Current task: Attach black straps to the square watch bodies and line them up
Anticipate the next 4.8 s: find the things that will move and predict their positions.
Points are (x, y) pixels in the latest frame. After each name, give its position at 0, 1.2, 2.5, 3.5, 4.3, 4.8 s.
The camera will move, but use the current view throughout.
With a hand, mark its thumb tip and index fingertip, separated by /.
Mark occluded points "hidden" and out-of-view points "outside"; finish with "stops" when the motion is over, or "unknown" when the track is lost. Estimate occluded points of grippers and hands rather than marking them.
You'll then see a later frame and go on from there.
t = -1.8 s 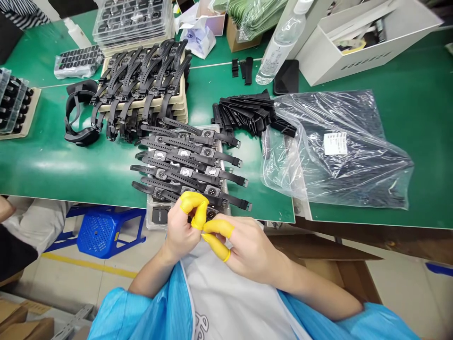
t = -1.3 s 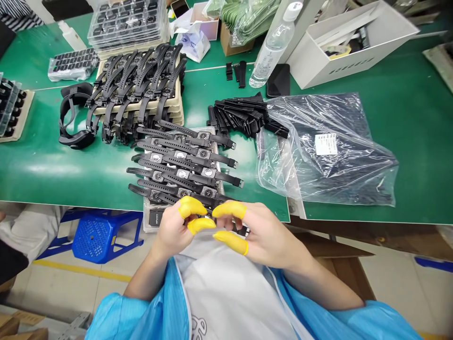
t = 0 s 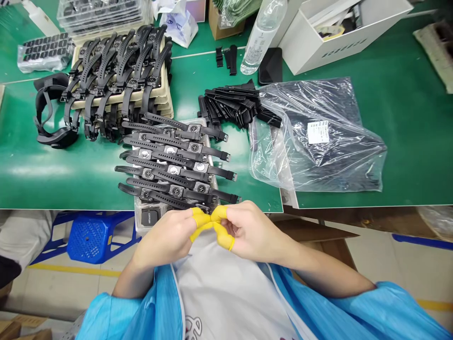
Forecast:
left hand: (191, 227)/(204, 232) (201, 218)/(194, 234) (183, 197)/(184, 187) (178, 205)/(191, 181) (181, 193)/(187, 193) (176, 198)/(186, 202)
right hand: (221, 231)/(230, 236) (198, 223)/(206, 234) (187, 232)/(190, 231) (188, 216)/(192, 227) (178, 250)/(201, 242) (191, 249)/(199, 258)

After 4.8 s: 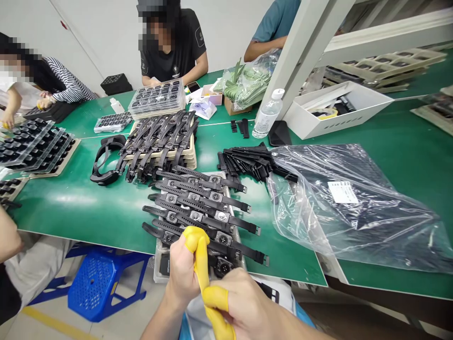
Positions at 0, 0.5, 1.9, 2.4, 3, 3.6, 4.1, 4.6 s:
left hand: (203, 246)/(211, 251) (199, 255)/(208, 249) (210, 248)/(218, 250) (202, 239)/(207, 230) (198, 251)/(210, 233) (217, 251)/(213, 231) (211, 248)/(217, 241) (211, 249)/(215, 242)
right hand: (216, 312)/(226, 327) (212, 291)/(211, 293) (212, 276)/(225, 288) (212, 272)/(206, 268) (218, 269)/(222, 288) (210, 279)/(214, 278) (212, 312)/(229, 309) (212, 291)/(218, 308)

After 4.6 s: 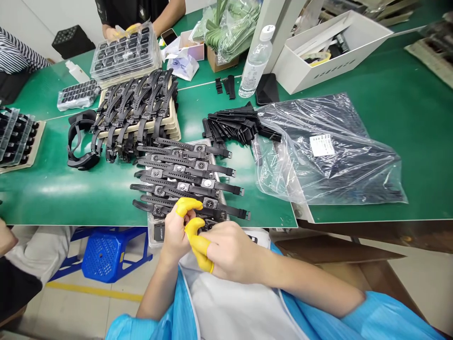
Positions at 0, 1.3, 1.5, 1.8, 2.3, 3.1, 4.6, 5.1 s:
square black watch body: hidden hidden hidden hidden hidden hidden (187, 233) (183, 210)
left hand: (196, 215)/(200, 208) (203, 239)/(210, 245) (207, 240)/(212, 245) (204, 227)/(209, 229) (190, 210)/(194, 204) (201, 220)/(199, 203) (177, 241)/(186, 235) (186, 236)/(185, 237)
right hand: (199, 249)/(204, 260) (204, 244)/(213, 250) (205, 243)/(218, 250) (204, 239)/(214, 245) (199, 234)/(202, 237) (193, 240)/(198, 239) (232, 141)/(232, 137) (266, 88)/(274, 87)

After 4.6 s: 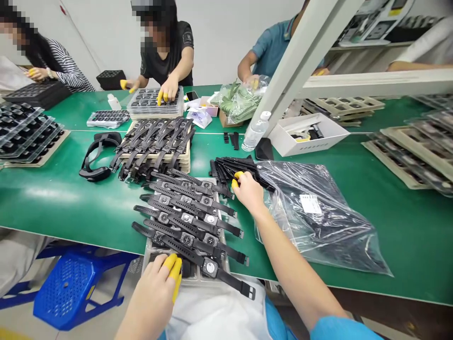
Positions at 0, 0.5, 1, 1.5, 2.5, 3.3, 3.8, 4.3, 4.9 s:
square black watch body: (185, 267) (187, 240) (191, 209) (214, 198) (215, 198) (212, 199) (207, 196) (191, 182) (210, 199)
black perforated strap: hidden (267, 160) (237, 206) (219, 210) (223, 208) (221, 208) (226, 218) (205, 210) (204, 218)
black buckle strap: hidden (261, 152) (223, 192) hidden hidden hidden (235, 226) (236, 221) (222, 209)
left hand: (173, 275)/(183, 270) (181, 271)/(180, 273) (191, 216)/(194, 204) (204, 202)/(223, 189) (211, 203)/(222, 190) (211, 206)/(219, 194) (214, 199)/(211, 194) (199, 185)/(196, 176) (208, 202)/(221, 190)
right hand: (236, 183)/(236, 180) (271, 153)/(276, 153) (237, 184)/(233, 204) (218, 203)/(218, 209) (226, 192)/(227, 194) (219, 194)/(223, 194) (220, 193)/(215, 205) (223, 194)/(221, 197) (217, 202)/(217, 207)

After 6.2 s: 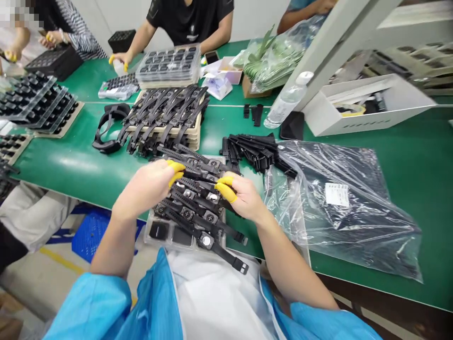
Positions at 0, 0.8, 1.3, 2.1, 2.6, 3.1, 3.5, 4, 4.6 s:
square black watch body: (193, 174) (183, 239) stops
square black watch body: (159, 231) (159, 231) (159, 231) (159, 231) (161, 241) (187, 182) (210, 175) stops
black perforated strap: (170, 156) (153, 212) (159, 222) stops
black buckle strap: (214, 180) (205, 255) stops
black perforated strap: hidden hidden hidden hidden hidden (228, 178) (215, 194) (215, 193) (220, 190)
left hand: (178, 179)/(185, 172) (170, 228)/(170, 228) (152, 238)/(153, 244) (149, 239)/(158, 237) (164, 252)/(171, 248) (189, 184)/(192, 171) (204, 181)/(221, 169) (204, 183)/(221, 172) (207, 187)/(220, 169)
right hand: (215, 188)/(215, 192) (209, 261)/(218, 266) (241, 166)/(245, 158) (248, 164)/(249, 162) unknown

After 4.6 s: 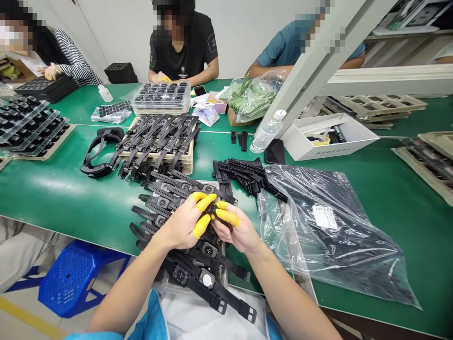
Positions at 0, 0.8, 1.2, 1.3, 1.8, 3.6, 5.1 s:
square black watch body: (210, 207) (201, 208) (173, 186) (184, 190) (207, 208) (211, 204) (155, 272)
black perforated strap: (219, 219) (227, 231) (194, 211) (198, 214) (203, 230) (199, 218) (131, 259)
black buckle strap: hidden hidden (234, 239) (231, 238) (218, 224) (232, 242) (181, 287)
left hand: (205, 215)/(217, 197) (209, 212)/(207, 204) (181, 186)/(179, 178) (193, 192)/(192, 181) (201, 212)/(219, 198) (202, 213)/(207, 194) (142, 285)/(136, 296)
right hand: (216, 208)/(215, 215) (215, 207)/(210, 216) (214, 206)/(216, 210) (219, 203)/(219, 206) (212, 214)/(211, 217) (217, 218)/(216, 213) (235, 207)/(233, 203)

